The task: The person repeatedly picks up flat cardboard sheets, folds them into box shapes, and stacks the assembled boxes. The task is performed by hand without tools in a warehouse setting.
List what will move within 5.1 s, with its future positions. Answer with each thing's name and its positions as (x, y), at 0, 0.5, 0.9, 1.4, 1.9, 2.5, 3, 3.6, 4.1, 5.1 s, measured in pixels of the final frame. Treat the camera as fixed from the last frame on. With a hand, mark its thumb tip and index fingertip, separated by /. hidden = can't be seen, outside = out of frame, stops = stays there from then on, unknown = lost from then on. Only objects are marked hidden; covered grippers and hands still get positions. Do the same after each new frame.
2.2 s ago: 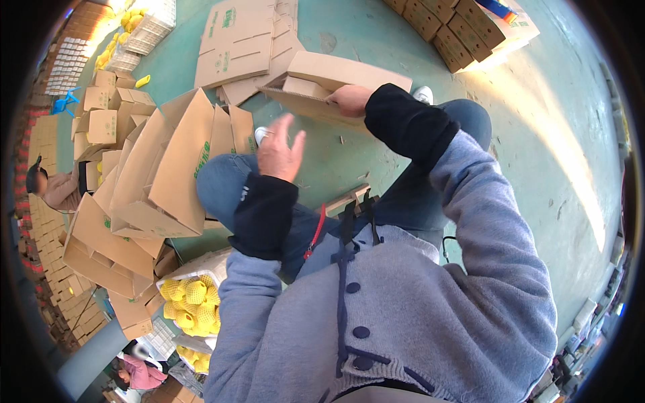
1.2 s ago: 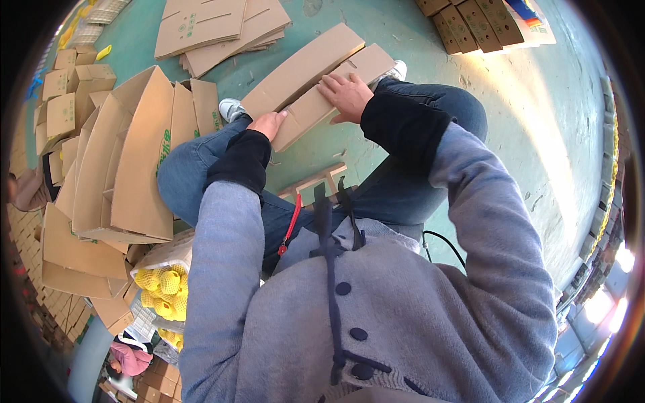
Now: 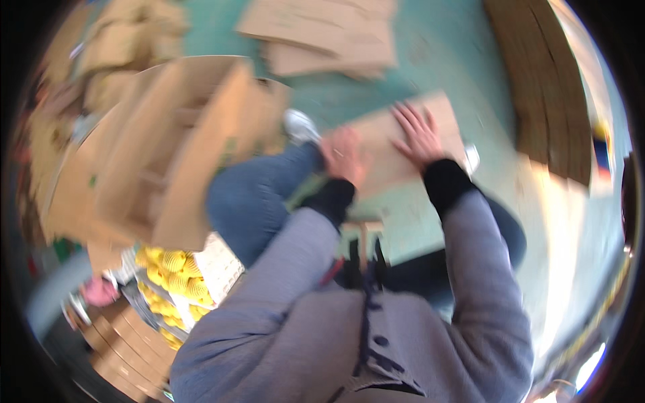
brown cardboard box with green print: (391, 143) (408, 104) (349, 149) (256, 219) (90, 247) (80, 235) (81, 218) (85, 228) (75, 220) (75, 220)
brown cardboard box with green print: (302, 18) (302, 18) (302, 18) (302, 18) (302, 18) (302, 18) (302, 18) (302, 18) (302, 18) outside
left hand: (366, 156)/(355, 132) (350, 125)/(333, 111) (206, 345)/(176, 275) (218, 320)/(205, 300) (176, 337)/(170, 327) (91, 270)/(93, 265) (86, 255)/(94, 250) (115, 258)/(120, 260) (224, 296)/(230, 298) (240, 260)/(252, 272)
right hand: (394, 141)/(397, 108) (517, 103)/(503, 90) (449, 192)/(411, 159) (212, 285)/(200, 239) (69, 332)/(68, 272) (242, 151)/(247, 142) (282, 129)/(283, 131) (344, 124)/(336, 123) (355, 34)/(359, 39) (379, 46)/(385, 51)

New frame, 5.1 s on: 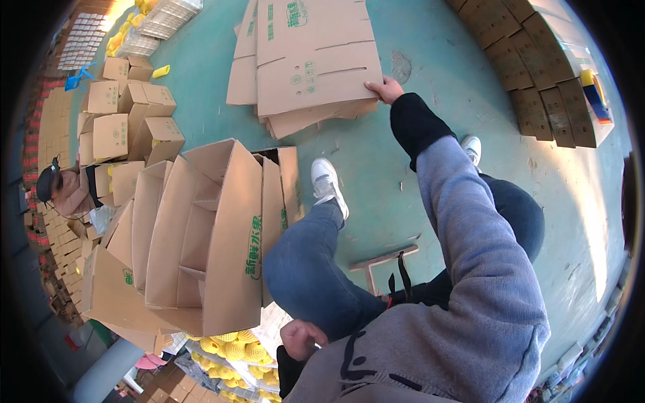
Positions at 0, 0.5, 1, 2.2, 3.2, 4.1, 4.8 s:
brown cardboard box with green print: (314, 48) (331, 27) (333, 117) (432, 151) (396, 188) (385, 183) (381, 177)
left hand: (298, 328)/(311, 335) (321, 308)/(330, 310) (368, 147)/(355, 129) (338, 205)/(342, 186) (331, 179)/(325, 165) (424, 151)/(436, 155) (428, 152)/(422, 160)
right hand: (367, 81)/(373, 83) (387, 54)/(397, 41) (399, 230)/(406, 210) (498, 109)/(507, 90) (460, 163)/(459, 144) (431, 181)/(455, 139) (429, 164)/(441, 144)

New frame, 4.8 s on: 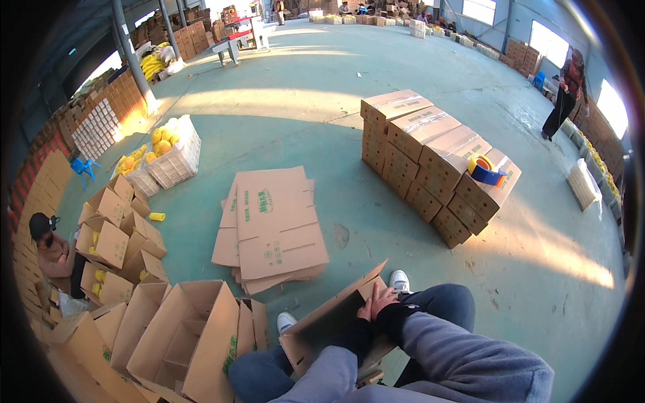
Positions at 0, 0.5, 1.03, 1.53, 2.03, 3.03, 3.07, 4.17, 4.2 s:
brown cardboard box with green print: (335, 320) (337, 322) (325, 323) (338, 324) (340, 322) (347, 327) stops
left hand: (372, 296)/(371, 304) (360, 330)/(358, 321) (287, 365)/(297, 361) (307, 357)/(306, 353) (311, 348)/(317, 339) (323, 344)/(325, 334) (324, 342)/(322, 331) (338, 363)/(332, 339) (338, 363)/(332, 339)
right hand: (372, 301)/(378, 284) (379, 299)/(373, 283) (377, 288)/(386, 280) (309, 371)/(305, 369) (323, 360)/(318, 362) (350, 364)/(366, 348) (349, 361)/(364, 345) (343, 342)/(352, 330) (344, 345)/(352, 330)

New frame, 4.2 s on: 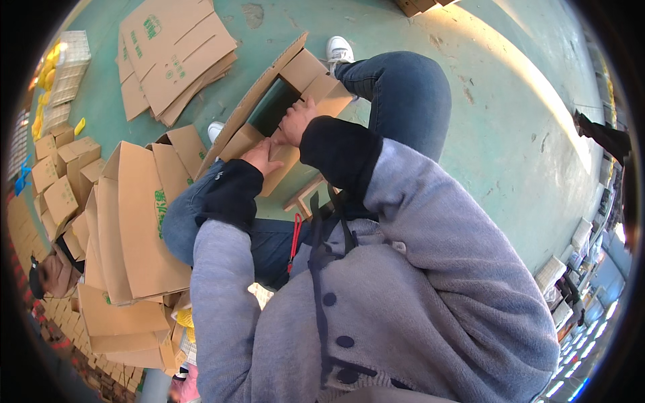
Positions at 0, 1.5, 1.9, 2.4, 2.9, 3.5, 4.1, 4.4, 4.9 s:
brown cardboard box with green print: (277, 113) (276, 119) (275, 122) (279, 124) (282, 125) (278, 115) (283, 108) (290, 111) (279, 108)
left hand: (279, 164)/(266, 136) (264, 179)/(248, 159) (262, 179)/(249, 161) (264, 176)/(243, 173) (260, 174)/(246, 169) (278, 145)/(263, 139) (275, 110)/(271, 108) (280, 114)/(277, 112) (292, 109)/(293, 108)
right hand: (278, 141)/(285, 120) (286, 150)/(271, 135) (276, 148)/(272, 136) (280, 149)/(274, 134) (280, 145)/(277, 130) (271, 134)/(282, 121) (278, 131)/(283, 119) (281, 134)/(287, 123) (279, 123)/(283, 111)

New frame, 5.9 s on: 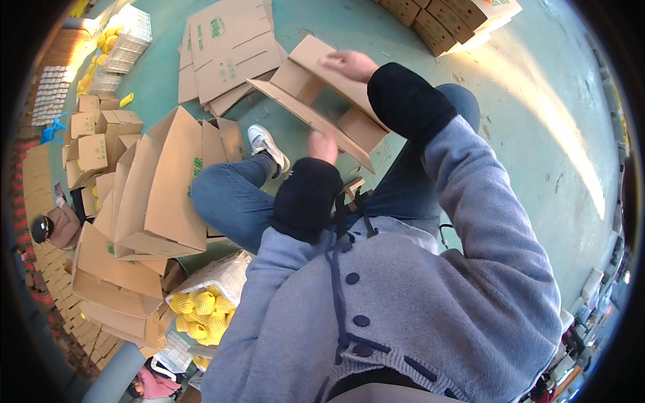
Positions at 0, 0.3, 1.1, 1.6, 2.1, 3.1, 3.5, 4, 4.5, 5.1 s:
brown cardboard box with green print: (322, 101) (323, 109) (310, 114) (304, 96) (301, 96) (298, 96) (305, 54) (206, 92) (184, 144) (175, 373)
left hand: (326, 128)/(326, 131) (350, 152)/(348, 147) (301, 136)/(297, 146) (288, 118)/(281, 122) (296, 121)/(288, 118) (274, 115)/(251, 114) (246, 102)/(241, 98) (194, 327)/(156, 260) (243, 329)/(208, 315) (258, 368)/(251, 383)
right hand: (319, 67)/(330, 62) (312, 140)/(313, 132) (317, 138)/(328, 124) (316, 124)/(304, 102) (309, 114)/(304, 98) (325, 70)/(345, 52) (383, 6)/(373, 16) (417, 61)/(388, 51) (163, 133)/(154, 108) (100, 261)/(109, 256)

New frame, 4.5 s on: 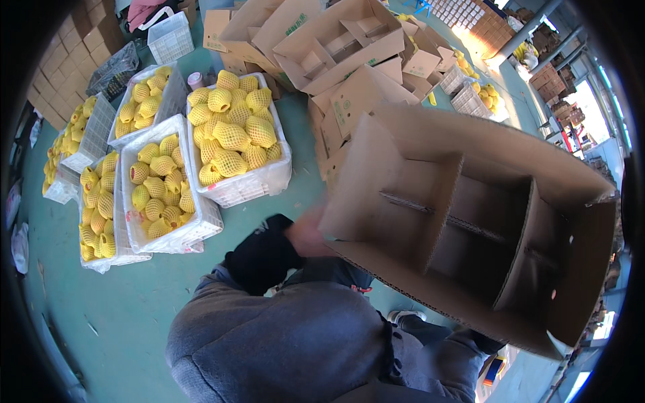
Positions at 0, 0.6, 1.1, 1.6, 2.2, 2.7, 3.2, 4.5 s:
brown cardboard box with green print: (469, 227) (353, 133) (346, 226) (303, 232) (339, 209) stops
brown cardboard box with green print: (452, 219) (452, 219) (452, 219) (452, 219) (451, 213) (478, 235) (422, 283) (411, 279)
left hand: (354, 246)/(362, 201) (206, 199)/(182, 179) (168, 259)/(144, 239) (234, 264)/(224, 254) (251, 242)/(247, 238) (321, 234)/(319, 233) (434, 270)/(436, 264) (429, 241)/(429, 241)
right hand: (527, 295)/(521, 268) (470, 142)/(448, 130) (435, 202)/(423, 196) (452, 239)/(444, 234) (436, 241)/(434, 250) (468, 260)/(467, 258) (378, 300)/(380, 302) (425, 325)/(424, 326)

